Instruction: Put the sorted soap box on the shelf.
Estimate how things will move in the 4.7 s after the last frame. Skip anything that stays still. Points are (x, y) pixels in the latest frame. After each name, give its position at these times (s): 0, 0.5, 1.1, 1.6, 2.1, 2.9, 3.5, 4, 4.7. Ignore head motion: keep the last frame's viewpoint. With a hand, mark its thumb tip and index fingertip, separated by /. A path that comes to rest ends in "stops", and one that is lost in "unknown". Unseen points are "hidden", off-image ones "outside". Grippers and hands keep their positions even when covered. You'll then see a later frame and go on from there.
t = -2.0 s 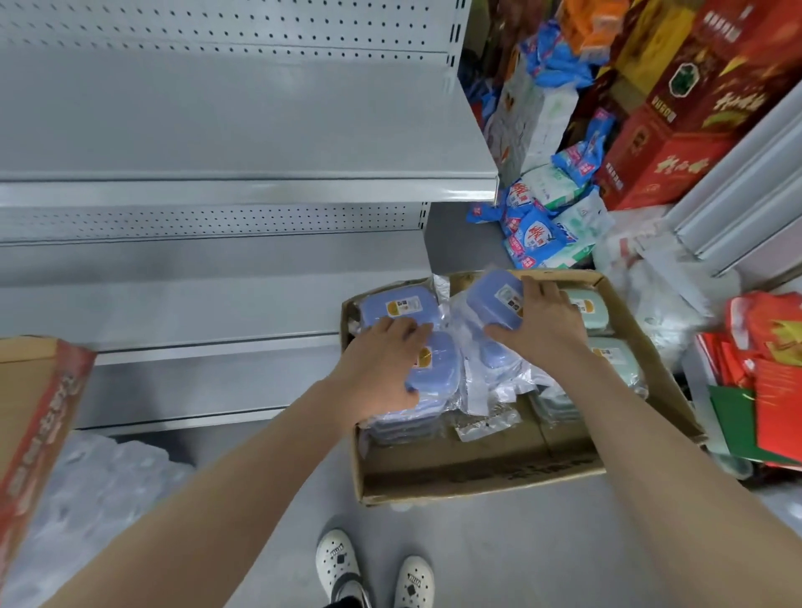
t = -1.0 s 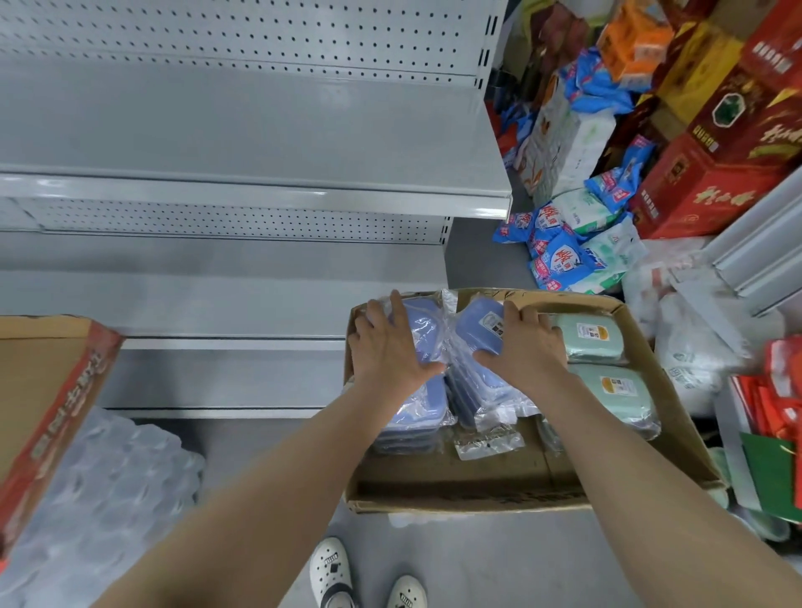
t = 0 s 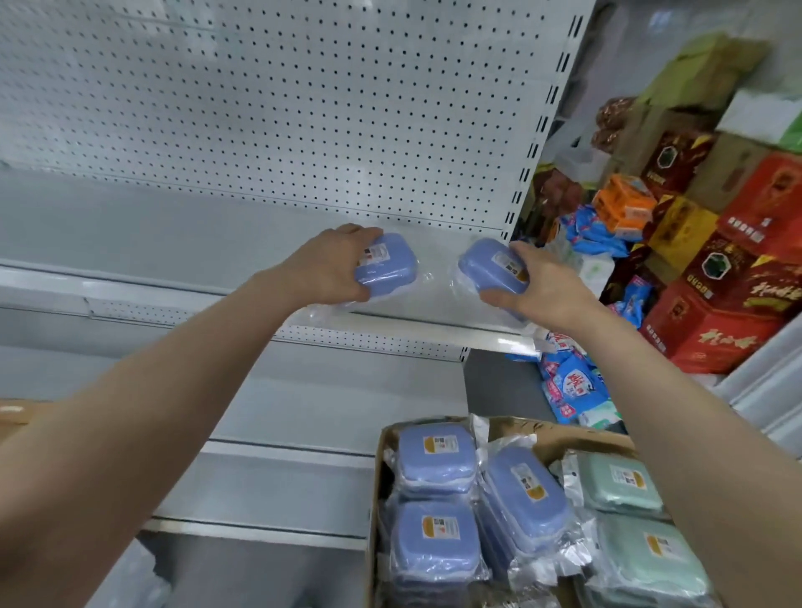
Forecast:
wrapped blue soap box: (382, 265) (384, 218) (405, 224) (404, 221) (395, 223) stops
wrapped blue soap box: (494, 267) (458, 220) (448, 230) (443, 229) (451, 232) stops
wrapped blue soap box: (436, 455) (436, 455) (436, 455) (436, 455) (436, 455) (437, 449) (431, 435) (431, 468) (444, 450)
wrapped blue soap box: (526, 491) (526, 491) (526, 491) (526, 491) (526, 491) (511, 474) (522, 484) (520, 496) (535, 431)
left hand: (366, 295)/(378, 233) (370, 231)/(386, 199) (388, 228)/(408, 208) (389, 225)/(406, 208) (403, 242)/(411, 224) (421, 484)/(426, 440) (442, 462)/(422, 410) (408, 468)/(467, 449) (467, 481)/(444, 425)
right hand: (480, 293)/(508, 248) (452, 238)/(464, 204) (451, 242)/(449, 220) (449, 237)/(446, 214) (464, 254)/(470, 234) (506, 495)/(527, 449) (536, 475)/(542, 444) (552, 487)/(514, 450) (531, 451)/(549, 414)

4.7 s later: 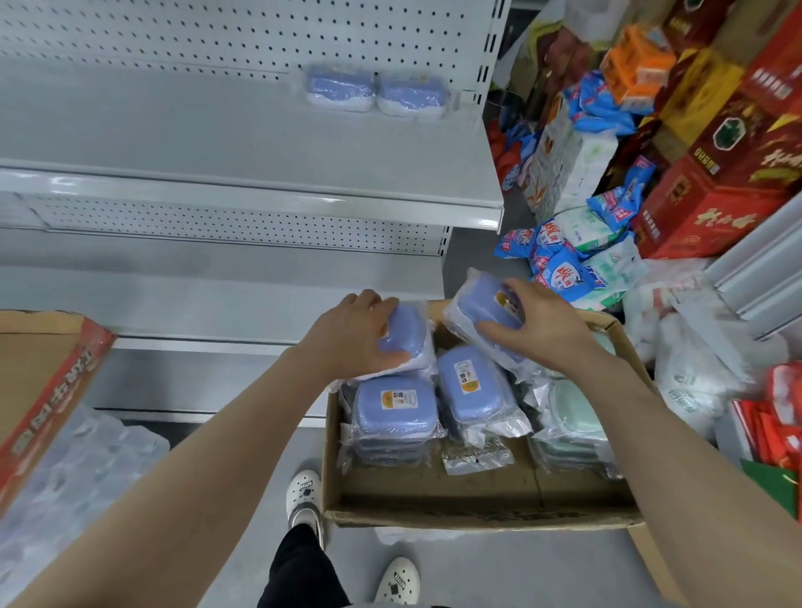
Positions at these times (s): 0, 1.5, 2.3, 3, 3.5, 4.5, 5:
wrapped blue soap box: (399, 332) (349, 54) (344, 46) (331, 53) stops
wrapped blue soap box: (491, 308) (415, 43) (398, 55) (407, 64) stops
wrapped blue soap box: (395, 406) (395, 406) (395, 406) (395, 406) (402, 399) (366, 158) (334, 125)
wrapped blue soap box: (472, 382) (472, 382) (472, 382) (472, 382) (463, 370) (494, 196) (409, 139)
left hand: (408, 354)/(394, 307) (345, 60)/(346, 49) (338, 58)/(342, 37) (382, 216)/(389, 192) (405, 427)/(405, 368) (314, 175)/(340, 99) (314, 133)/(322, 96)
right hand: (478, 324)/(504, 289) (407, 59)/(410, 18) (398, 60)/(405, 48) (461, 215)/(466, 180) (443, 386)/(472, 340) (443, 220)/(496, 161) (389, 146)/(404, 111)

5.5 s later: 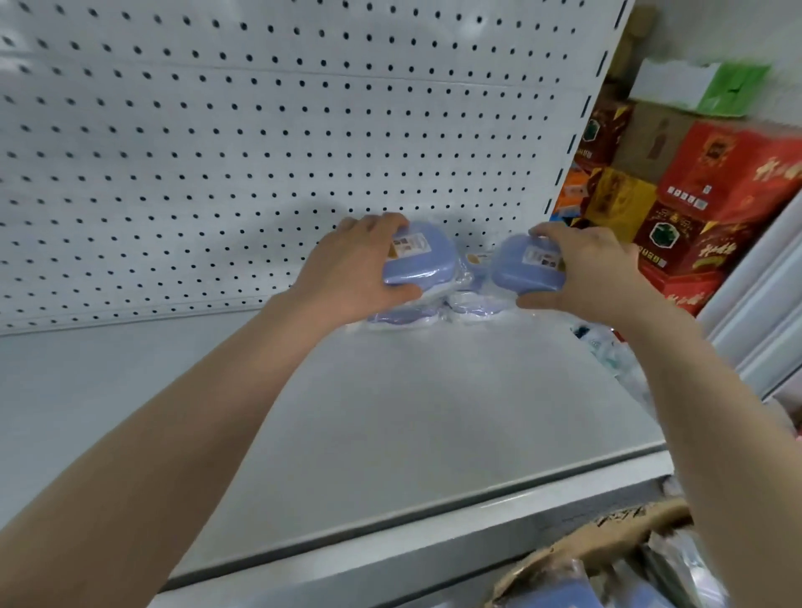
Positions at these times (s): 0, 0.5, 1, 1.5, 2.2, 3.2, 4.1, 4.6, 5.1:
wrapped blue soap box: (417, 256) (404, 244) (408, 243) (401, 255) stops
wrapped blue soap box: (528, 263) (473, 242) (469, 239) (478, 247) stops
wrapped blue soap box: (554, 595) (554, 595) (554, 595) (554, 595) (554, 595) outside (663, 531) (404, 349) (406, 215)
wrapped blue soap box: (637, 592) (637, 592) (637, 592) (637, 592) (637, 592) outside (751, 480) (554, 347) (511, 227)
left hand: (416, 285)/(406, 223) (402, 266)/(405, 234) (407, 282)/(411, 233) (425, 274)/(427, 239) (587, 588)/(606, 546) outside/(564, 581) (654, 585)/(624, 449) (404, 387)/(397, 309) (400, 235)/(405, 197)
right hand: (520, 298)/(535, 233) (485, 268)/(468, 232) (471, 265)/(475, 233) (494, 269)/(500, 235) outside/(695, 588) outside/(665, 588) (750, 545)/outside (538, 389)/(576, 320) (524, 259)/(518, 191)

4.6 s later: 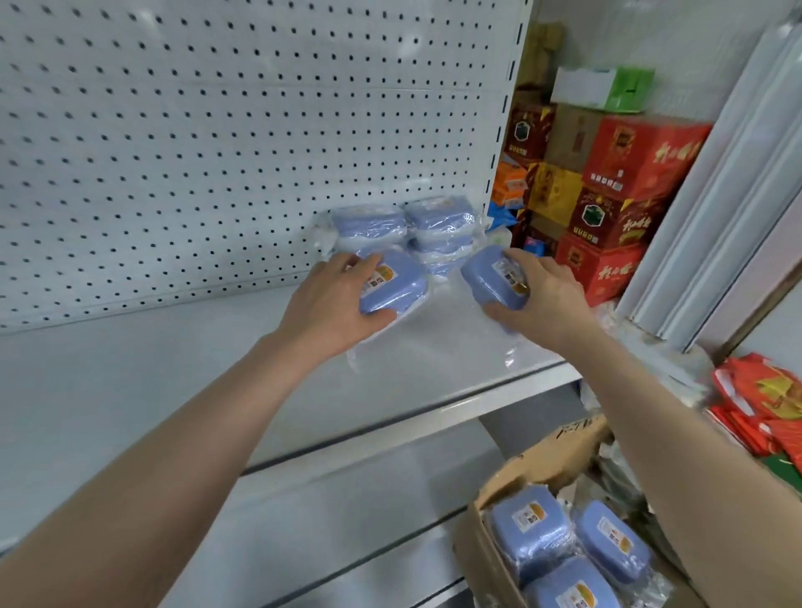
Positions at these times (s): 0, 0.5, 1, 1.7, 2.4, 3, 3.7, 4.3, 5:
wrapped blue soap box: (388, 281) (374, 195) (375, 196) (377, 194) (365, 198) stops
wrapped blue soap box: (497, 277) (457, 197) (428, 190) (428, 189) (440, 190) stops
wrapped blue soap box: (529, 523) (529, 523) (529, 523) (529, 523) (529, 523) (537, 511) (536, 505) (537, 523) (550, 483)
wrapped blue soap box: (613, 539) (613, 539) (613, 539) (613, 539) (613, 539) (613, 539) (624, 518) (616, 533) (630, 514)
left hand: (391, 311)/(379, 256) (372, 210)/(372, 181) (370, 215)/(372, 184) (379, 210)/(379, 182) (475, 356)/(479, 330) (518, 549)/(526, 513) (550, 529)/(536, 482) (550, 553)/(527, 485) (564, 518)/(535, 450)
right hand: (489, 305)/(510, 253) (470, 220)/(459, 168) (441, 197)/(425, 179) (433, 194)/(437, 180) (548, 376)/(555, 342) outside/(586, 565) (637, 547)/(643, 496) (659, 552)/(615, 486) (642, 557)/(645, 488)

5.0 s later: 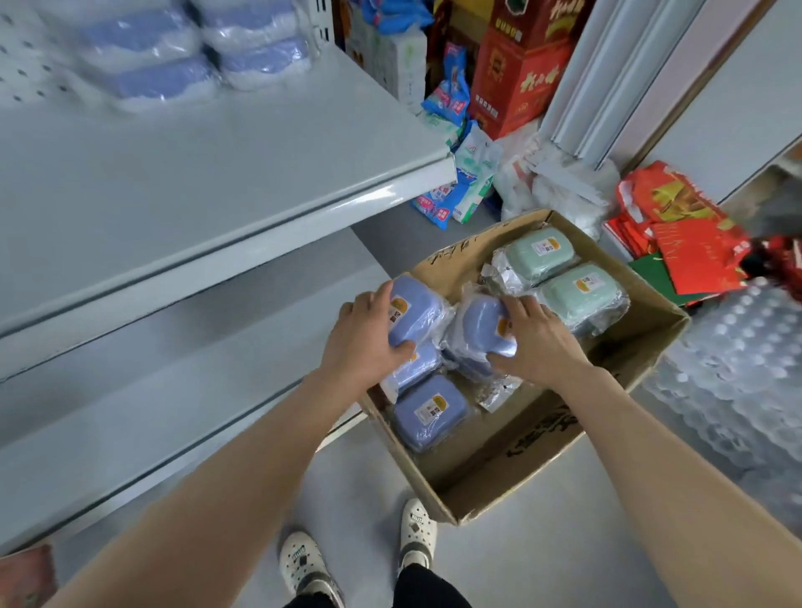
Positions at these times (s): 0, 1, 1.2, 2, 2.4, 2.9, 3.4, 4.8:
wrapped blue soap box: (411, 310) (154, 128) (176, 101) (200, 100) (176, 84) (184, 111) stops
wrapped blue soap box: (487, 325) (309, 61) (295, 67) (280, 85) (271, 70) (285, 84) stops
left hand: (413, 339)/(388, 280) (146, 150)/(144, 108) (164, 127)/(168, 95) (182, 123)/(188, 80) (183, 105)/(180, 67) (334, 254)/(345, 216) (409, 366)/(408, 331) (424, 369)/(423, 351)
right hand: (488, 358)/(501, 299) (290, 90)/(296, 11) (285, 89)/(267, 27) (259, 86)/(259, 62) (279, 93)/(282, 63) (446, 272)/(452, 233) (487, 364)/(481, 323) (477, 361)/(497, 322)

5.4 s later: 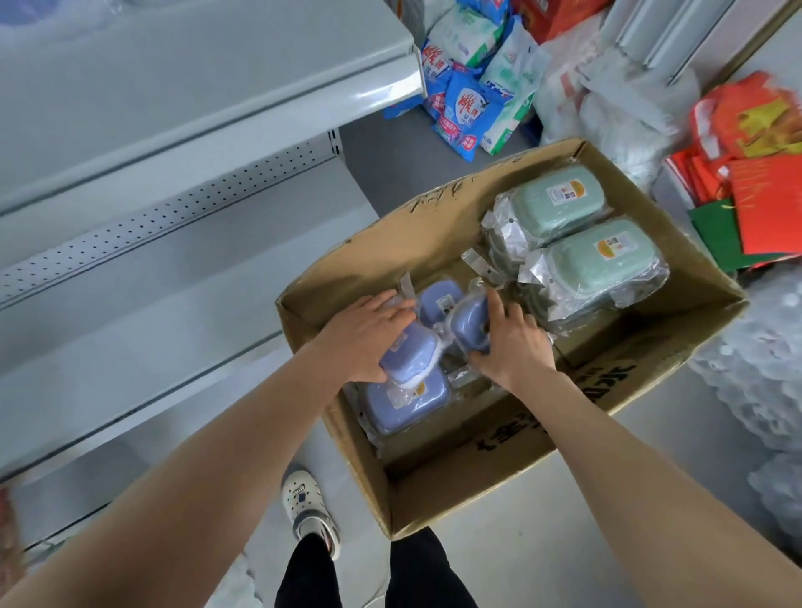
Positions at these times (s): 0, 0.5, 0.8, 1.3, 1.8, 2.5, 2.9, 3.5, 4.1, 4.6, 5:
wrapped blue soap box: (409, 352) (384, 291) (197, 139) outside outside outside outside outside hidden hidden hidden
wrapped blue soap box: (472, 321) (496, 279) (436, 144) outside outside outside outside outside hidden hidden hidden
wrapped blue soap box: (440, 303) (440, 303) (440, 303) (440, 303) (440, 303) (440, 303) (440, 303) (440, 303) (443, 305) (464, 306) (464, 323)
left hand: (391, 369)/(417, 307) (371, 342)/(369, 248) (128, 219)/(118, 49) outside outside outside outside (329, 333)/(345, 294) (407, 420)/(404, 347) (397, 342)/(369, 287) (396, 336)/(366, 282)
right hand: (466, 351)/(492, 285) (465, 309)/(523, 239) (363, 191)/(458, 88) outside outside outside outside (448, 344)/(453, 293) (431, 336)/(446, 284) (479, 328)/(473, 278) (483, 347)/(454, 298)

